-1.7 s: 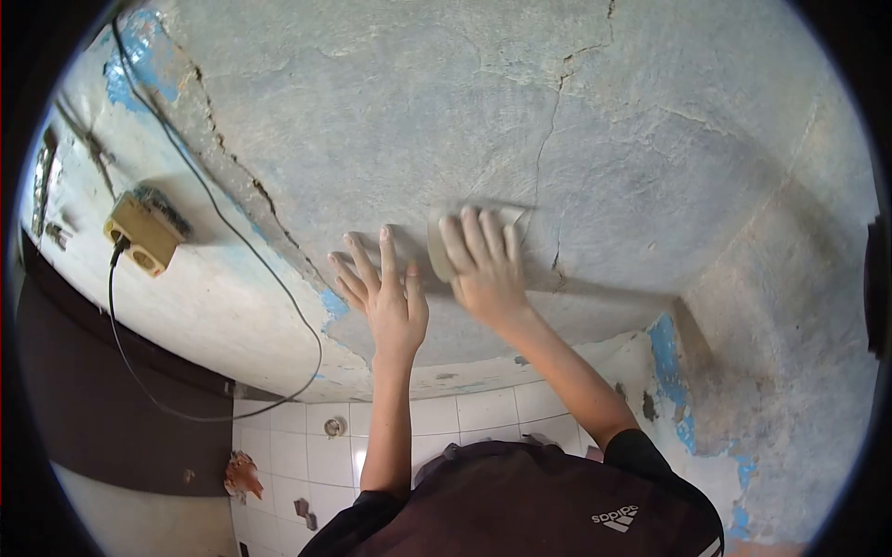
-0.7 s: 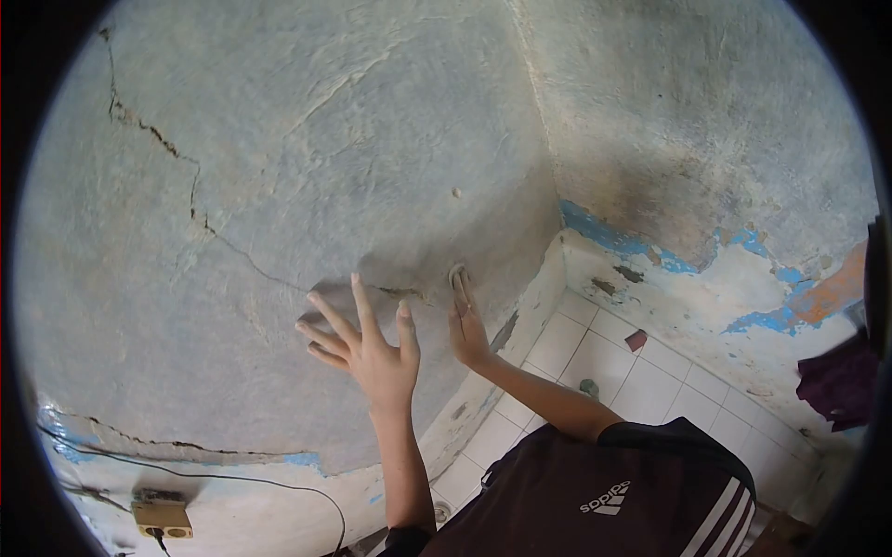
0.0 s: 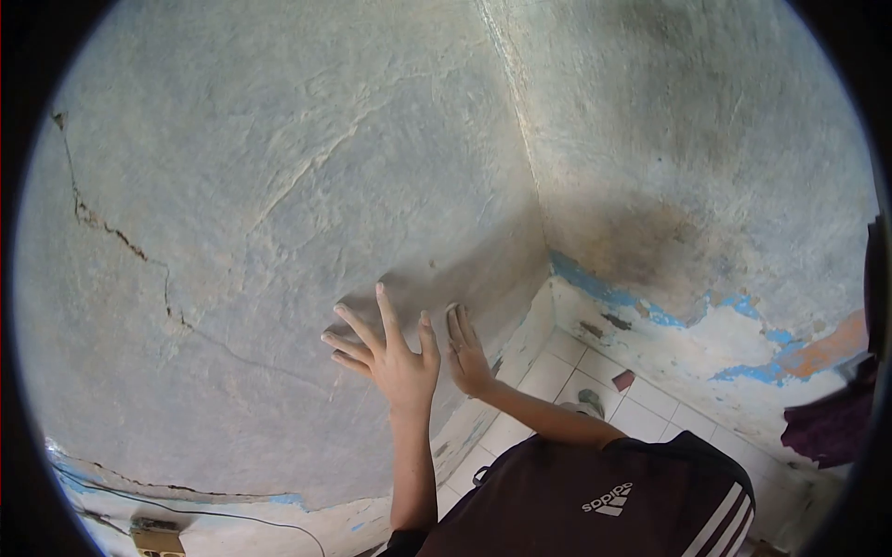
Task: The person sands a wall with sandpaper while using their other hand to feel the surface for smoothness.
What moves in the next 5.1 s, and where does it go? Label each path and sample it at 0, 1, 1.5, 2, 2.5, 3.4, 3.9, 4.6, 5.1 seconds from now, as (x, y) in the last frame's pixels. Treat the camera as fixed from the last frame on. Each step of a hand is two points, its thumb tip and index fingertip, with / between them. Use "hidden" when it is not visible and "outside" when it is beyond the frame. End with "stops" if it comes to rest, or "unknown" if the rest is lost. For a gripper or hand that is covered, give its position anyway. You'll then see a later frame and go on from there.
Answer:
grey sandpaper sheet: (456, 319) (476, 120) (446, 73) (380, 110) (317, 208) (258, 424) (251, 464) (189, 437) (264, 456)
left hand: (424, 318)/(382, 289) (433, 247)/(397, 226) unknown
right hand: (449, 340)/(453, 307) (467, 155)/(454, 119) (436, 105)/(430, 71) (377, 165)/(356, 112) (317, 272)/(289, 208) (275, 458)/(237, 421) (274, 484)/(231, 470) (224, 447)/(179, 454) (284, 464)/(249, 469)

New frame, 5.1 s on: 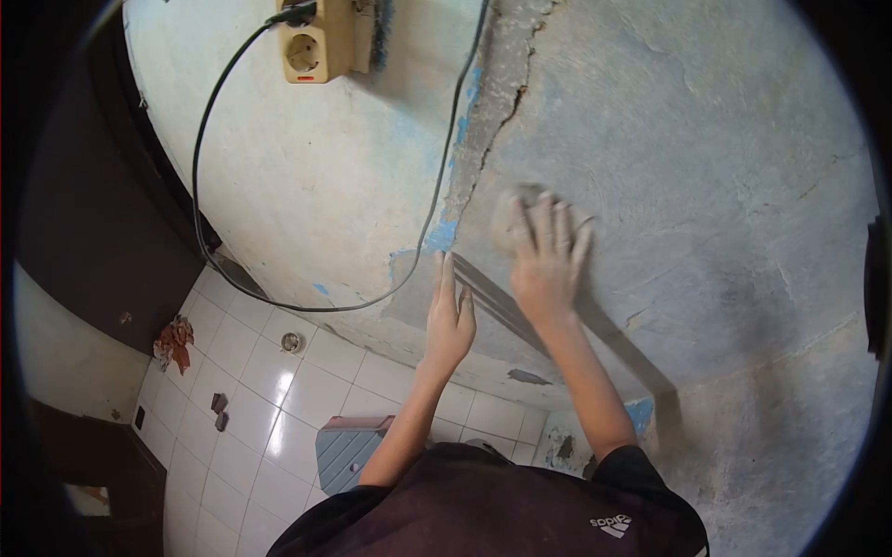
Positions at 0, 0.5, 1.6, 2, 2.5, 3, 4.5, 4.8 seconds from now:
grey sandpaper sheet: (538, 224) (560, 285) (713, 292) (711, 313) (751, 334) (761, 345) (777, 340) (774, 329)
left hand: (467, 293)/(449, 253) (533, 323)/(548, 276) (628, 311)/(626, 266) (670, 330)/(674, 289) unknown
right hand: (522, 247)/(512, 202) (538, 310)/(543, 279) (684, 292)/(720, 279) (688, 317)/(724, 301) (732, 338)/(762, 325) (743, 347)/(767, 338) (759, 340)/(780, 331) (752, 333)/(778, 322)

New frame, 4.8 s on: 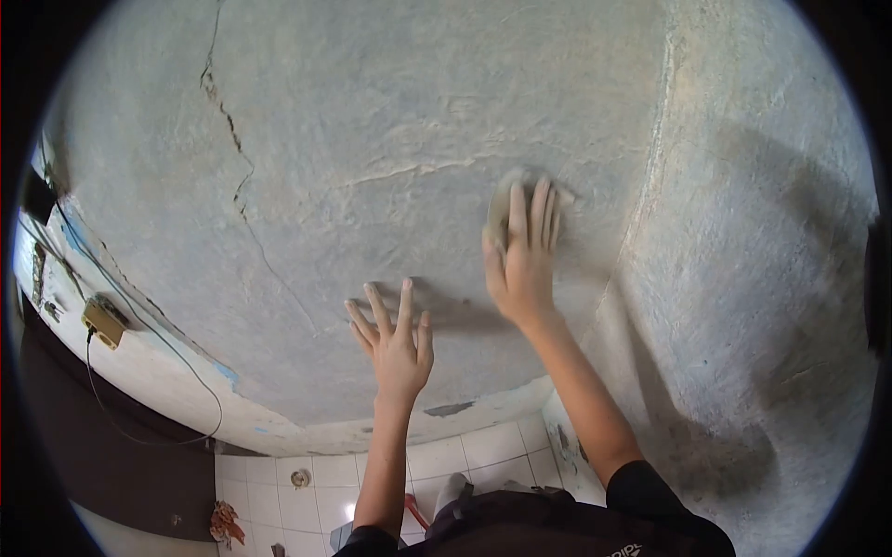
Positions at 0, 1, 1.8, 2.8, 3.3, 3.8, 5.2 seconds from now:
grey sandpaper sheet: (524, 206) (322, 253) (350, 262) (418, 277) (512, 265) (544, 250) (540, 232)
left hand: (425, 318)/(406, 285) (276, 351)/(258, 323) (285, 355)/(257, 325) (350, 344)/(322, 302) (407, 322)/(364, 287) (472, 318)/(431, 282) (420, 329)/(395, 298)
right hand: (485, 245)/(517, 193) (317, 295)/(296, 249) (326, 287)/(348, 244) (389, 302)/(419, 262) (483, 297)/(510, 254) (514, 277)/(541, 232) (511, 261)/(539, 215)

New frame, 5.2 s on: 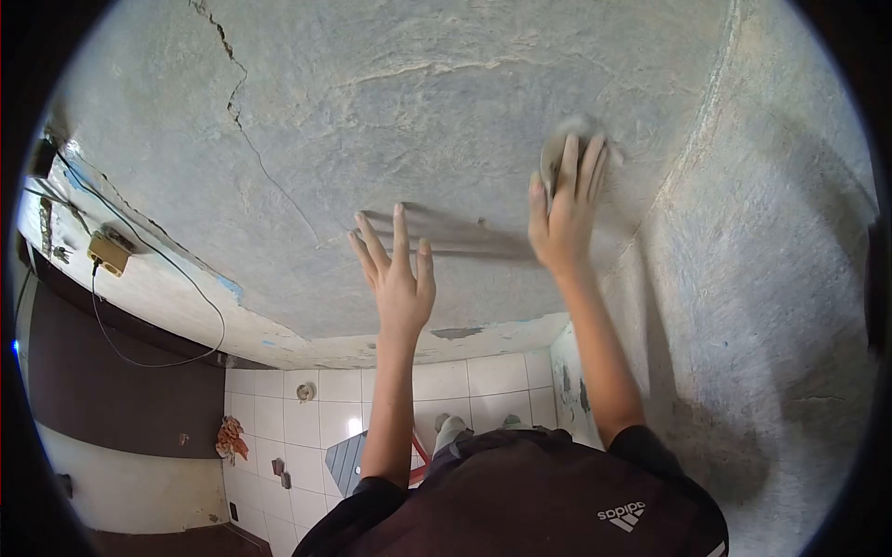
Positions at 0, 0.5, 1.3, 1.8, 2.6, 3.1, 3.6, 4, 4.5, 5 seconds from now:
grey sandpaper sheet: (571, 156) (473, 272) (316, 182) (372, 301) (424, 276) (433, 277) (555, 234) (540, 247) (536, 242) (531, 236)
left hand: (426, 246)/(402, 211) (344, 254)/(334, 219) (278, 283)/(272, 253) (305, 278)/(292, 242) (367, 265)/(360, 223) (389, 270)/(387, 225) (458, 253)/(458, 203) (507, 241)/(494, 193) (511, 254)/(479, 210) (484, 241)/(449, 201)
right hand: (534, 183)/(572, 138) (440, 288)/(469, 259) (285, 216)/(315, 168) (346, 310)/(374, 289) (402, 276)/(437, 269) (403, 277)/(444, 267) (514, 233)/(559, 226) (512, 259)/(547, 229) unknown

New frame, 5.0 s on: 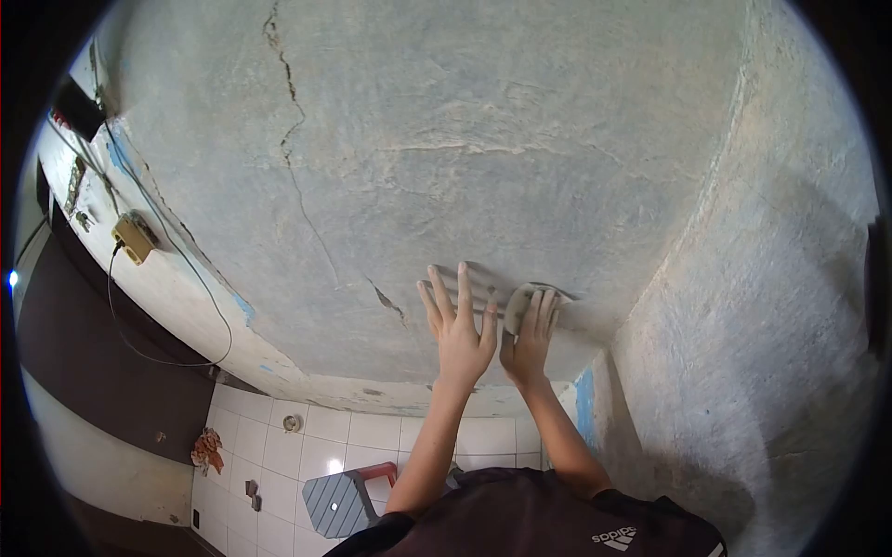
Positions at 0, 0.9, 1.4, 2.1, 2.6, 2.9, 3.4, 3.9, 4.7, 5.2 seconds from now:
grey sandpaper sheet: (534, 306) (372, 268) (289, 265) (282, 279) (338, 323) (358, 305) (451, 332) (437, 329) (575, 288) (588, 219)
left hand: (491, 307)/(464, 267) (342, 303)/(315, 268) (297, 320)/(275, 293) (299, 331)/(280, 299) (298, 328)/(280, 299) (305, 310)/(287, 280) (354, 294)/(341, 253) (390, 307)/(376, 262) (425, 286)/(403, 243) (492, 284)/(470, 242)
right hand: (507, 319)/(541, 288) (353, 294)/(358, 247) (296, 294)/(271, 252) (291, 297)/(268, 267) (336, 338)/(324, 307) (350, 325)/(347, 294) (422, 341)/(453, 329) (417, 335)/(448, 322) (539, 298)/(579, 278) (538, 239)/(583, 198)

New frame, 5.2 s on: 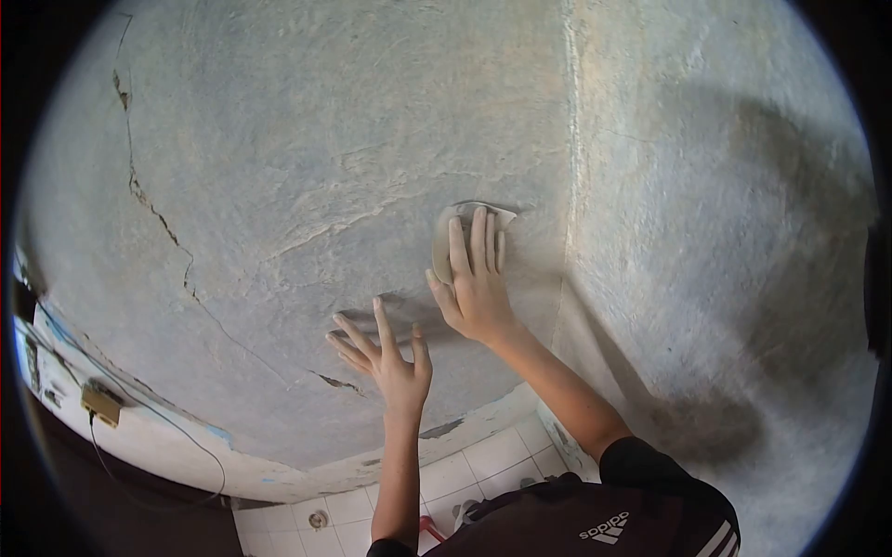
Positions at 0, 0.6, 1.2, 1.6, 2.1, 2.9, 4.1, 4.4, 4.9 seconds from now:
grey sandpaper sheet: (470, 238) (474, 272) (437, 256) (391, 277) (355, 266) (231, 359) (206, 412) (243, 417) (286, 422)
left hand: (413, 331)/(376, 304) (415, 337)/(382, 310) (408, 349)/(371, 326) (400, 357)/(364, 338) (381, 377)/(343, 357) (266, 422)/(242, 405) (257, 437)/(234, 425) (235, 442)/(222, 433) (232, 436)/(225, 413)
right hand: (432, 277)/(457, 222) (441, 303)/(459, 253) (426, 290)/(416, 232) (393, 312)/(365, 267) (364, 302)/(328, 257) (246, 385)/(212, 354) (223, 431)/(195, 408) (248, 424)/(224, 409) (283, 429)/(262, 415)

